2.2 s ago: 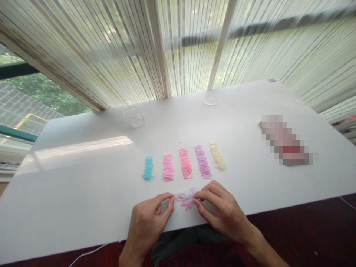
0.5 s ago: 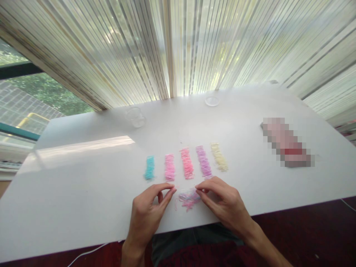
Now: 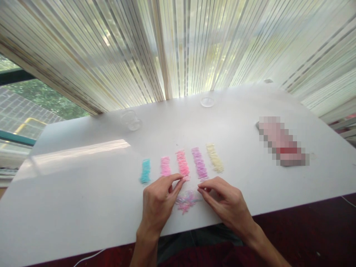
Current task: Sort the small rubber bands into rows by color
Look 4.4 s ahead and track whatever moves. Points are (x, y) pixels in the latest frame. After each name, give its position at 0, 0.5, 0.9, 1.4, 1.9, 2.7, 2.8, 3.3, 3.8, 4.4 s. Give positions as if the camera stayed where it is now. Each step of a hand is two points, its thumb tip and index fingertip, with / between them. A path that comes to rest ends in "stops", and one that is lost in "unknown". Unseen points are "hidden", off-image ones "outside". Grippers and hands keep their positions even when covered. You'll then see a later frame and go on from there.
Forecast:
pink rubber band: (171, 209) (171, 209) (171, 209) (171, 209) (171, 209) (171, 209) (171, 209) (171, 207) (178, 206) (180, 203)
left hand: (182, 181)/(182, 177) (180, 187)/(181, 179) (188, 195)/(190, 186) (182, 181)/(185, 180) (178, 179)/(181, 175) (168, 212)/(168, 210) (167, 211)/(168, 213) (166, 208)/(169, 209) (174, 207)/(178, 207) (174, 204)/(175, 201)
right hand: (202, 188)/(199, 189) (202, 188)/(200, 188) (198, 188)/(195, 188) (203, 186)/(200, 184) (204, 187)/(201, 188) (201, 192)/(198, 194) (201, 193)/(197, 195) (201, 195)/(197, 198) (186, 204)/(183, 202) (190, 203)/(187, 202)

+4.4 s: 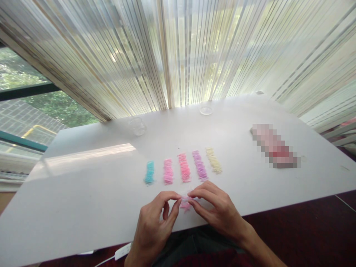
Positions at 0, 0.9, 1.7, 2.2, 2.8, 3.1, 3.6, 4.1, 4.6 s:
pink rubber band: (182, 197) (160, 178) (165, 175) hidden hidden hidden hidden hidden hidden
teal rubber band: hidden hidden hidden hidden (178, 195) (159, 184) (146, 178) hidden hidden
left hand: (177, 201)/(178, 198) (158, 181)/(154, 181) (162, 177)/(161, 176) (172, 200)/(175, 193) (175, 198)/(178, 196) (156, 190)/(157, 187) (143, 182)/(145, 178) (175, 192)/(178, 191) (174, 190)/(177, 191)
right hand: (191, 200)/(189, 198) (202, 191)/(198, 193) (202, 191)/(198, 194) (201, 192)/(198, 194) (200, 193)/(196, 195) (200, 192)/(195, 195) stops

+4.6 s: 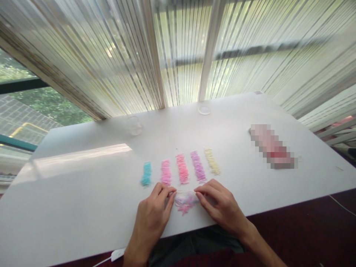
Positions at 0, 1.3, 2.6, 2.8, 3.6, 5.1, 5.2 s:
yellow rubber band: (194, 191) (216, 174) hidden hidden hidden hidden hidden
yellow rubber band: hidden hidden (198, 195) (215, 182) (215, 178) hidden hidden
left hand: (172, 193)/(175, 193) (174, 196)/(176, 195) (183, 196)/(186, 194) (183, 195)/(185, 194) (184, 196)/(187, 195) (190, 183)/(192, 179) (181, 186)/(181, 180)
right hand: (199, 193)/(194, 194) (223, 178)/(216, 178) (204, 196)/(200, 196) (219, 186)/(215, 186) (220, 182)/(216, 180) (217, 185)/(213, 185) (217, 186)/(212, 186)

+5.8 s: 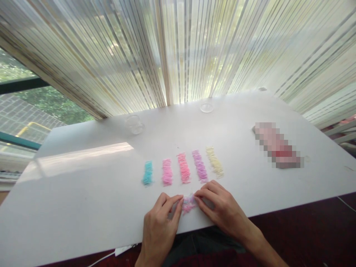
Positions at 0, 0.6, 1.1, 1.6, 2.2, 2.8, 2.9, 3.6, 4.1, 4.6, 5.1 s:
pink rubber band: (184, 197) (184, 196) (171, 198) (165, 193) (164, 182) (164, 184) (164, 186) hidden hidden hidden hidden
purple rubber band: hidden hidden hidden hidden hidden hidden hidden (196, 192) (197, 191) (198, 193) (209, 180)
left hand: (182, 200)/(183, 197) (181, 200)/(183, 196) (168, 200)/(170, 196) (162, 197)/(164, 193) (162, 186)/(163, 179) (160, 189)/(162, 182) (158, 191)/(161, 183) (189, 201)/(189, 201) (187, 200)/(187, 194) (190, 199)/(192, 197) (185, 196)/(186, 193)
right hand: (197, 197)/(193, 199) (202, 192)/(198, 194) (202, 193)/(198, 195) (202, 193)/(198, 196) (202, 193)/(198, 196) (203, 192)/(198, 196) (203, 193)/(198, 196) (202, 191)/(199, 194) (202, 191)/(200, 194) (203, 192)/(201, 195) (214, 182)/(211, 181)

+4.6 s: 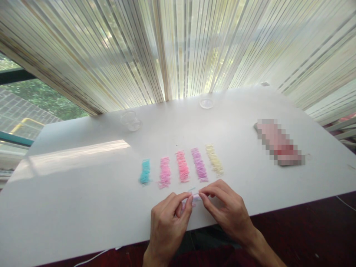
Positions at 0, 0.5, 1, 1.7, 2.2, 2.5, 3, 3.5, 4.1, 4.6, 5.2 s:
purple rubber band: (197, 193) (209, 179) (204, 179) hidden hidden hidden hidden hidden hidden hidden hidden
teal rubber band: (192, 188) (192, 188) (192, 188) (192, 188) (190, 190) (178, 190) (149, 186) (143, 184) hidden hidden hidden
yellow rubber band: hidden hidden hidden hidden hidden hidden hidden hidden (190, 188) (221, 171) hidden
left hand: (189, 199)/(191, 197) (183, 196)/(185, 192) (186, 194)/(187, 194) (183, 194)/(185, 194) (186, 191)/(189, 193) (175, 194)/(176, 193) (147, 191)/(147, 190) (142, 192)/(143, 186) (175, 196)/(179, 194) (176, 194)/(179, 195) (179, 195)/(182, 197)
right hand: (202, 192)/(200, 195) (214, 182)/(210, 181) (211, 180)/(206, 177) (216, 179)/(211, 176) (204, 192)/(198, 191) (205, 192)/(200, 191) (205, 193)/(200, 192) (203, 192)/(199, 192) (194, 189)/(193, 194) (226, 171)/(223, 171) (203, 191)/(196, 187)

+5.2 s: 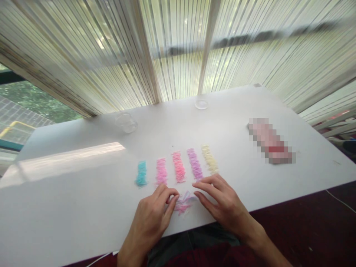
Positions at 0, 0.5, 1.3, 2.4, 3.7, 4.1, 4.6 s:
yellow rubber band: hidden hidden (192, 206) (215, 169) hidden hidden hidden
pink rubber band: hidden hidden hidden hidden (179, 205) (181, 193) (167, 192)
left hand: (175, 196)/(178, 198) (179, 212)/(178, 212) (181, 219)/(184, 221) (172, 212)/(174, 211) (174, 209)/(177, 208) (175, 198)/(177, 197) (161, 196)/(164, 193)
right hand: (199, 191)/(192, 187) (223, 176)/(217, 175) (199, 211)/(193, 206) (221, 171)/(217, 170) (189, 205)/(185, 207) (188, 194)/(184, 197) (195, 194)/(191, 196)

